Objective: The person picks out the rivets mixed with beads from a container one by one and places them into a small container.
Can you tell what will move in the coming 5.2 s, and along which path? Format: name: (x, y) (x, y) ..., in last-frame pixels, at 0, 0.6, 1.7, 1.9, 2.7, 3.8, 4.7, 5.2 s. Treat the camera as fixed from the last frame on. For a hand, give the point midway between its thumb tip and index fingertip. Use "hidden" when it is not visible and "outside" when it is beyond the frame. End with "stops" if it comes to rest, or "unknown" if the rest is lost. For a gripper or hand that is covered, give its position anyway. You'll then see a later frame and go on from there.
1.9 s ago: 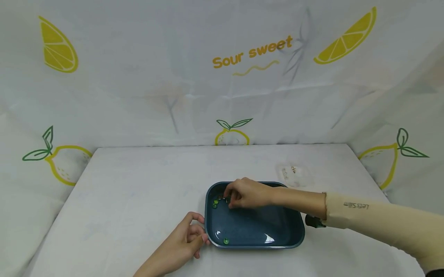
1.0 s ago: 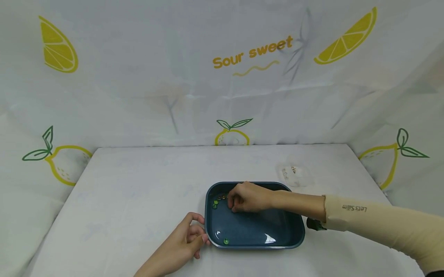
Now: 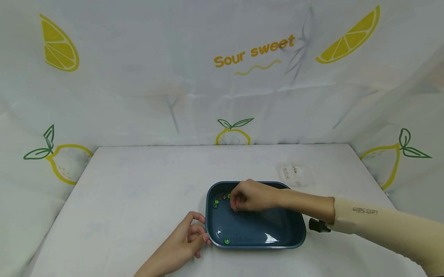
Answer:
small metal rivet: (233, 207) (236, 199) (252, 180) (259, 175) (289, 158) (296, 162) (295, 163) hidden
right hand: (240, 210) (242, 202) (259, 183) (266, 179) (296, 160) (303, 165) (303, 166) (300, 163)

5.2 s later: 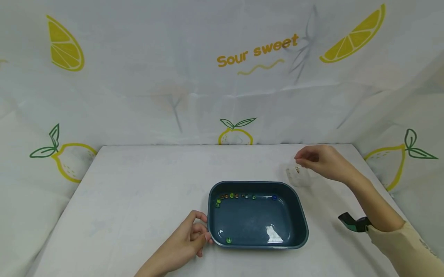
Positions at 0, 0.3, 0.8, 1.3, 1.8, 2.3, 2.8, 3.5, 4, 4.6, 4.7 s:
right hand: (303, 163) (296, 164) (275, 172) (258, 184) (248, 194) (247, 200) (248, 203) (252, 204) stops

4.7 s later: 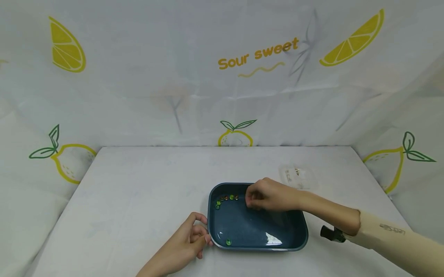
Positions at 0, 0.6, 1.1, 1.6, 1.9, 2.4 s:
small metal rivet: (248, 205) (255, 194) (270, 180) (291, 167) (299, 165) hidden
right hand: (254, 208) (262, 197) (278, 183) (299, 172) (307, 170) unknown

